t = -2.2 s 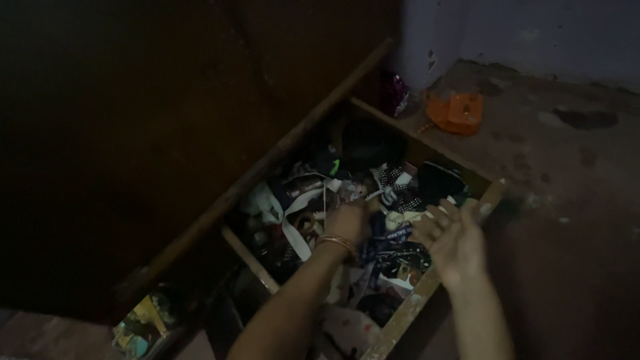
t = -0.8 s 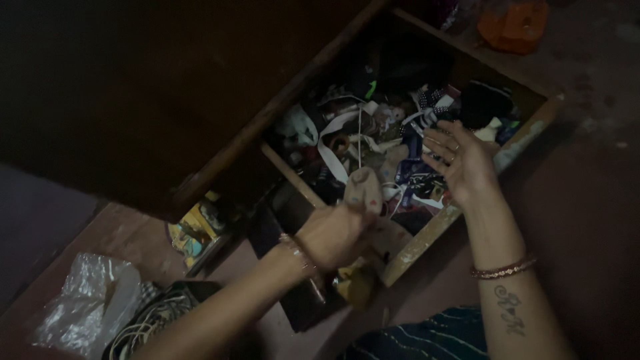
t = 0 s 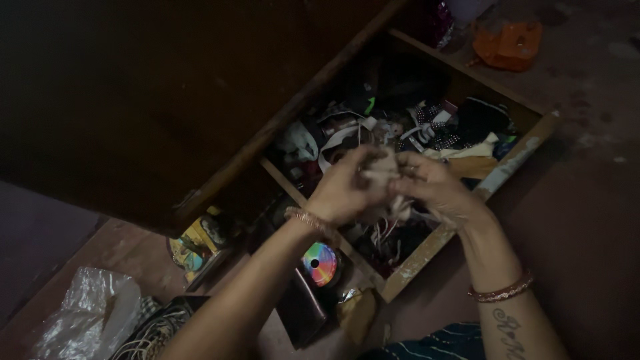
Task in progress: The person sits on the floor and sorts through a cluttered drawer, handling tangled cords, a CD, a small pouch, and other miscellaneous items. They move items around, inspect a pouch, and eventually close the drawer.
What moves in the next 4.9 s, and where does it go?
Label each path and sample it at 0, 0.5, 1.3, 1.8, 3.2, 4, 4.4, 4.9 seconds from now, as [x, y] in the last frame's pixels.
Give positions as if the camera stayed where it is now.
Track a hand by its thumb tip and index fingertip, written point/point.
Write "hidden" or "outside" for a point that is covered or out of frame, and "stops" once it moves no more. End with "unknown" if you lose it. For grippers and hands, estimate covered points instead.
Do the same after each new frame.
beige cloth with red spots: [385, 180] [356, 328] hidden hidden hidden hidden hidden hidden
roll of black fabric trim with silver edge: [412, 80] [412, 80] [412, 80] [414, 74] [384, 65] [517, 226] [526, 245] [526, 245]
left hand: [388, 193]/[383, 154] [354, 334]/[376, 308] [377, 139]/[378, 121] [407, 110]/[410, 69] [382, 89]/[343, 80] [508, 288]/[464, 223] [468, 261]/[461, 255] [495, 237]/[499, 221]
right hand: [390, 184]/[383, 166] [396, 164]/[386, 164] [437, 147]/[420, 151] [443, 143]/[425, 150] [477, 129]/[458, 128] [555, 113]/[540, 118] [483, 125]/[466, 129] [503, 115]/[485, 105]

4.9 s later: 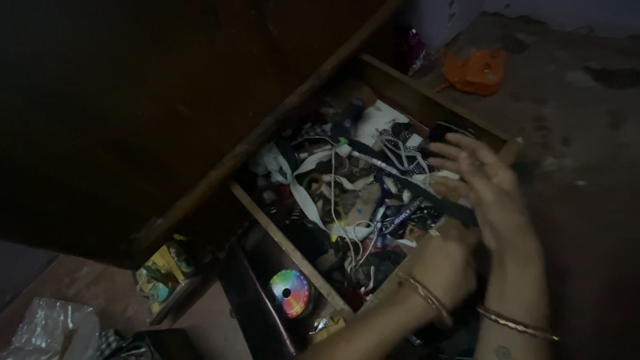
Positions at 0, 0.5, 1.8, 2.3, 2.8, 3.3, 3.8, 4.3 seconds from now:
left hand: [465, 265]/[467, 248] [408, 245]/[417, 239] [340, 188]/[333, 159] [379, 191]/[379, 160] [326, 226]/[337, 200] [405, 189]/[399, 181] [436, 199]/[443, 186] [375, 173]/[385, 159]
right hand: [462, 153]/[448, 141] [406, 196]/[406, 182] [444, 171]/[425, 156] [451, 172]/[430, 154] [451, 170]/[428, 157] [455, 171]/[432, 158] [483, 167]/[447, 152] [475, 172]/[444, 161]

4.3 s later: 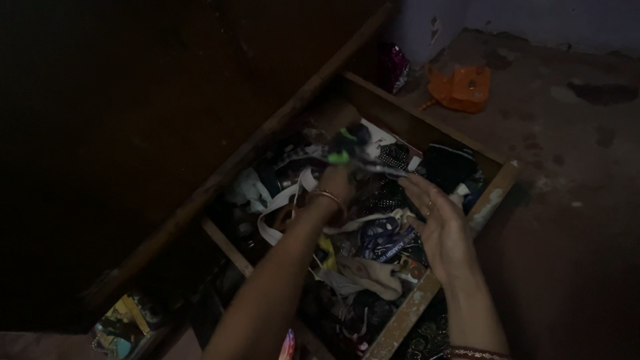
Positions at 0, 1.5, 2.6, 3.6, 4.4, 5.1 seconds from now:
left hand: [349, 187]/[358, 172] [341, 199]/[348, 193] [346, 203]/[346, 197] [343, 186]/[347, 185] [201, 340]/[208, 324] [273, 299]/[278, 275]
right hand: [438, 186]/[410, 175] [433, 184]/[409, 176] [435, 186]/[411, 178] [434, 185]/[412, 180] [409, 182]/[395, 178] [409, 189]/[393, 186]

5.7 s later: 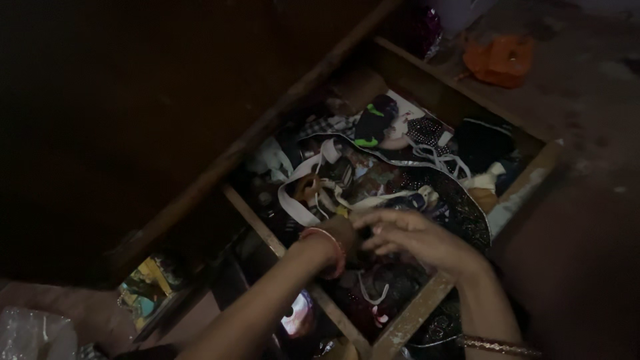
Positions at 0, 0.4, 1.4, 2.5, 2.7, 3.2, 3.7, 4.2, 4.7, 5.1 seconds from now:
roll of black fabric trim with silver edge: [442, 330] [442, 330] [442, 330] [472, 317] [464, 308] [480, 245] [452, 219] [448, 214] [464, 210] [441, 167]
long beige fabric scrap: [389, 230] [376, 196] [376, 159] stops
left hand: [331, 265]/[339, 251] [332, 210]/[349, 170] [369, 302]/[369, 291] [328, 224]/[324, 220] [359, 225]/[363, 224] [369, 242]/[367, 242] [323, 240]/[323, 237] [375, 205]/[367, 204] [355, 260]/[351, 244] [418, 243]/[391, 202]
right hand: [376, 227]/[358, 224] [380, 231]/[374, 213] [410, 188]/[397, 176] [517, 165]/[500, 154] [458, 163]/[443, 157] [362, 193]/[371, 175] [461, 192]/[470, 180] [454, 196]/[469, 199] [480, 194]/[478, 194] [459, 144]/[462, 130]

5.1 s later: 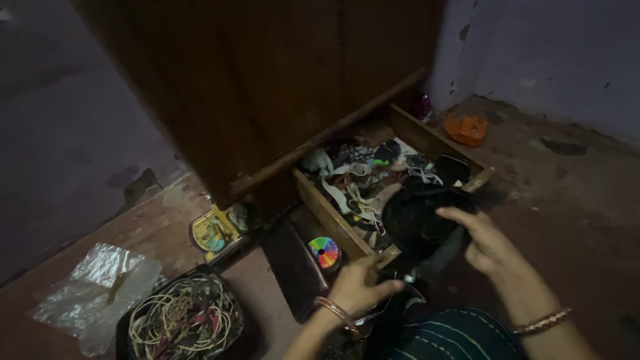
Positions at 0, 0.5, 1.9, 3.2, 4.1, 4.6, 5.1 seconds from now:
roll of black fabric trim with silver edge: [425, 225] [418, 206] [326, 238] [358, 226] [396, 231] [350, 269] [378, 249]
left hand: [402, 287]/[382, 252] [351, 257]/[358, 254] [330, 243]/[291, 208] [330, 245]/[346, 236] [303, 254]/[311, 256] [344, 254]/[357, 265] [344, 254]/[355, 268]
right hand: [440, 212]/[443, 203] [428, 198]/[431, 192] [361, 246]/[360, 222] [369, 242]/[379, 217] [407, 255]/[422, 196] [355, 294]/[335, 228] [384, 272]/[392, 200]

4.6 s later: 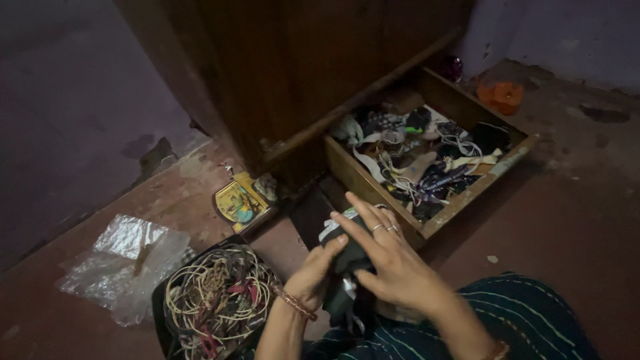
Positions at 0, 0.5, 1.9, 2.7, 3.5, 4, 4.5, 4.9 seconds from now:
roll of black fabric trim with silver edge: [350, 250] [379, 230] [416, 213] [368, 255] [347, 231] [335, 210] [323, 225] [318, 241]
left hand: [344, 235]/[357, 246] [344, 235]/[354, 249] [381, 286]/[376, 269] [346, 234]/[343, 240] [331, 231]/[331, 206] [337, 238]/[302, 182] [311, 244]/[298, 196] [300, 253]/[300, 206]
right hand: [356, 275]/[335, 209] [385, 253]/[393, 179] [415, 226]/[440, 157] [384, 272]/[362, 210] [348, 238]/[343, 197] [359, 202]/[362, 188] [373, 190]/[362, 195] [356, 219]/[349, 218]

